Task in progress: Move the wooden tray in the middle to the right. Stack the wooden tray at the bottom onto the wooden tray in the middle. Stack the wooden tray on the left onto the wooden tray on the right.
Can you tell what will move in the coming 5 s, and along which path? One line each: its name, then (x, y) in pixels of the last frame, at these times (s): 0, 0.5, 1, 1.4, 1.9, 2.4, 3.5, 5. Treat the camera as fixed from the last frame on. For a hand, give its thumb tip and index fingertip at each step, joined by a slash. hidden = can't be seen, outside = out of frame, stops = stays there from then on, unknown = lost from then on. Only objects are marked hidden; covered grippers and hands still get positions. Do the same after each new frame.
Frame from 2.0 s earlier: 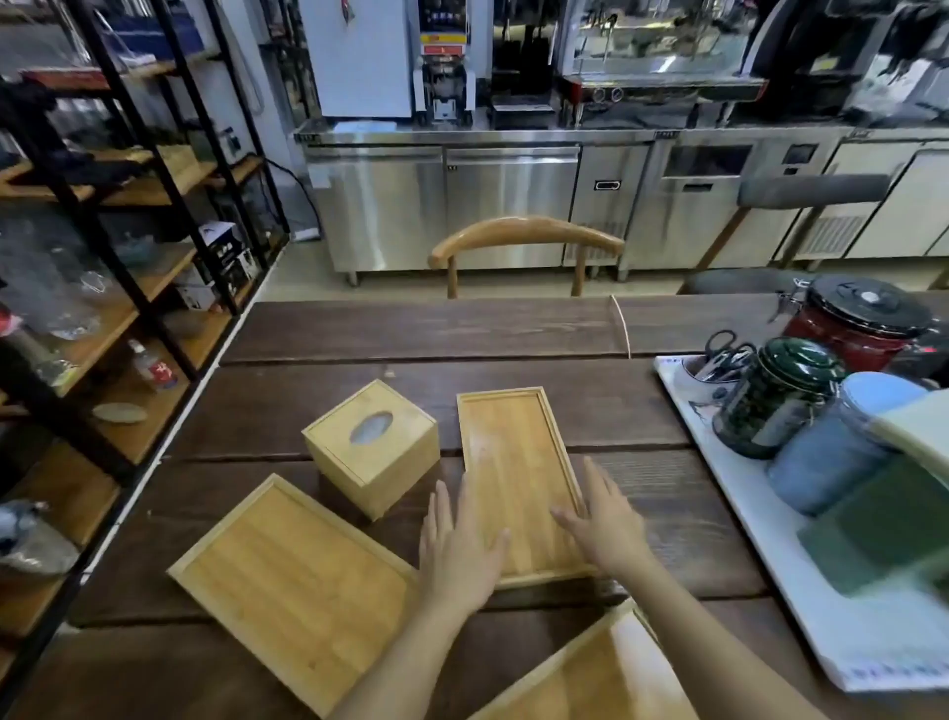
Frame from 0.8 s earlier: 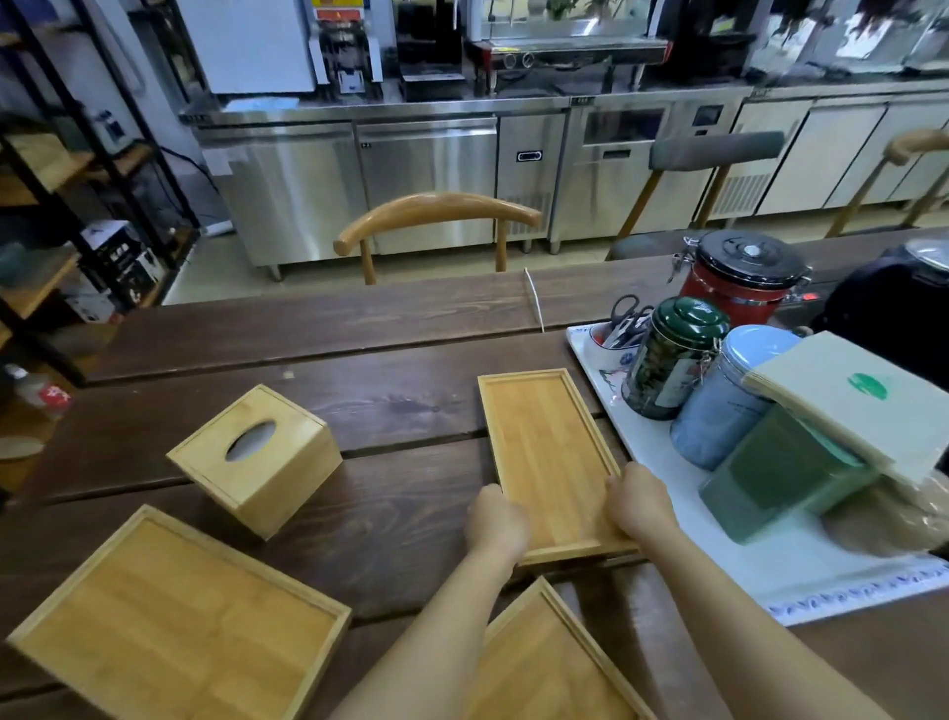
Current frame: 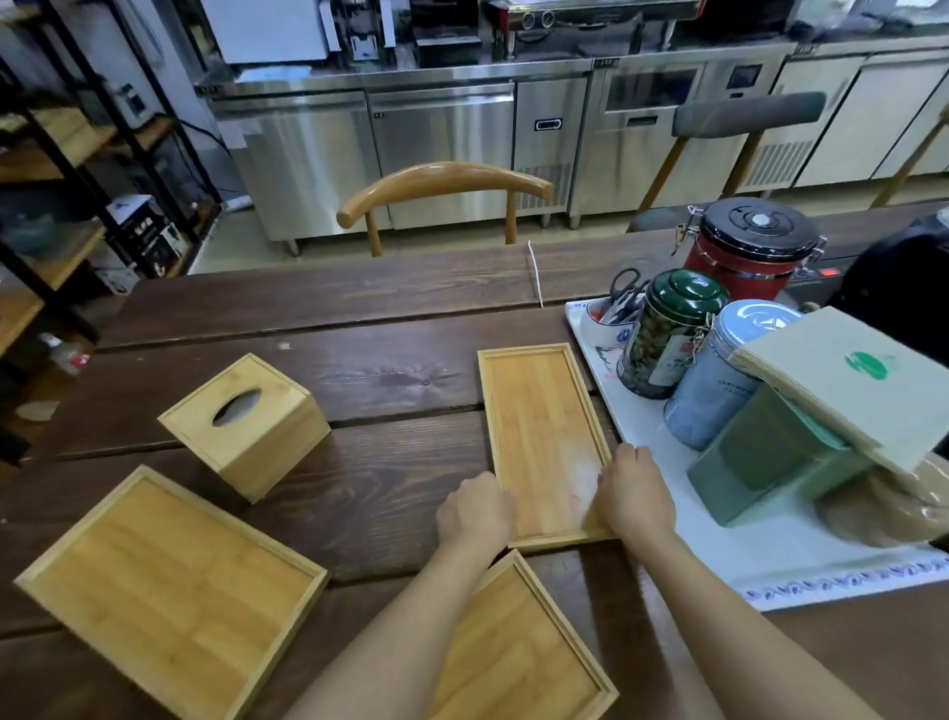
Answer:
rectangular wooden tray: (504, 664) (474, 693) (442, 639) (459, 520) (552, 437) (555, 430) (540, 442) (540, 442)
rectangular wooden tray: (171, 586) (171, 586) (171, 586) (171, 586) (171, 586) (171, 586) (171, 586) (520, 408)
left hand: (506, 484)/(493, 500) (492, 579)/(467, 582) (432, 504)/(424, 530) (368, 414)/(373, 424) (503, 483)/(503, 443) (506, 468)/(496, 427) (186, 578)/(137, 561) (469, 423)/(446, 401)
right hand: (611, 466)/(619, 466) (514, 574)/(539, 579) (497, 518)/(516, 508) (501, 510)/(519, 463) (601, 432)/(595, 457) (596, 424)/(592, 443) (316, 523)/(330, 479) (589, 424)/(584, 455)

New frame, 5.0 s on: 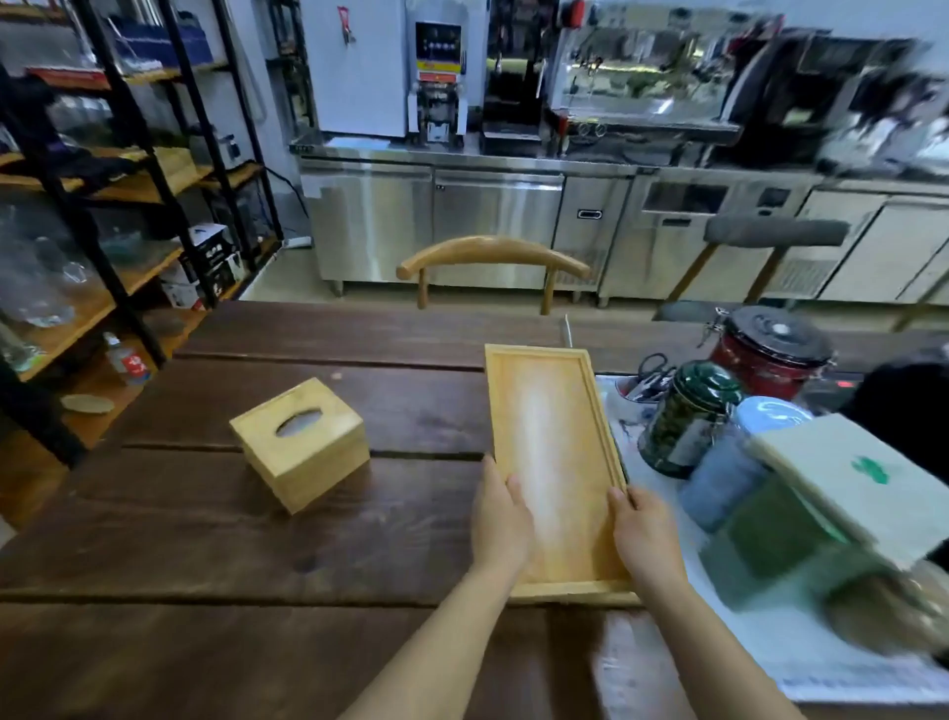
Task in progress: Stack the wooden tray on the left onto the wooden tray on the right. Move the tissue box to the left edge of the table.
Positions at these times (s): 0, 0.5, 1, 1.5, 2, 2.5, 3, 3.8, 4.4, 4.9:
rectangular wooden tray: (555, 460) (577, 485) (580, 489) (582, 493) (582, 494) (580, 491) (578, 486) stops
left hand: (507, 467)/(486, 445) (538, 487)/(523, 463) (543, 483)/(539, 460) (539, 434)/(523, 419) (542, 438)/(518, 421) (535, 426)/(517, 416) (540, 471)/(517, 451) (547, 498)/(519, 474) (417, 461)/(417, 454) (287, 438)/(247, 429)
right hand: (613, 486)/(607, 514) (635, 508)/(636, 534) (621, 489)/(614, 493) (601, 432)/(599, 434) (601, 425)/(592, 426) (603, 412)/(583, 420) (625, 478)/(603, 470) (635, 506)/(622, 484) (566, 438)/(576, 427) (334, 420)/(363, 401)

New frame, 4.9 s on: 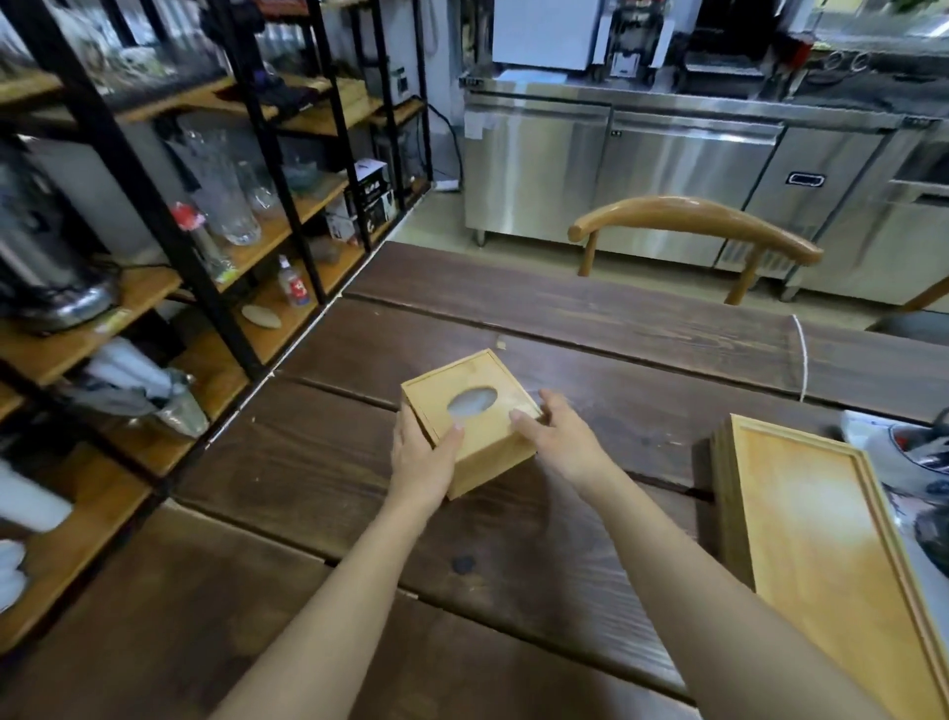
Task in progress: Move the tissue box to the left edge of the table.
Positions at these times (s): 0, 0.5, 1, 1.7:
wooden tissue box: (474, 420) (451, 436) (289, 560) outside
left hand: (456, 417)/(412, 394) (438, 437)/(413, 398) (260, 545)/(240, 476) outside
right hand: (510, 408)/(537, 387) (476, 438)/(507, 443) (323, 570)/(393, 515) outside

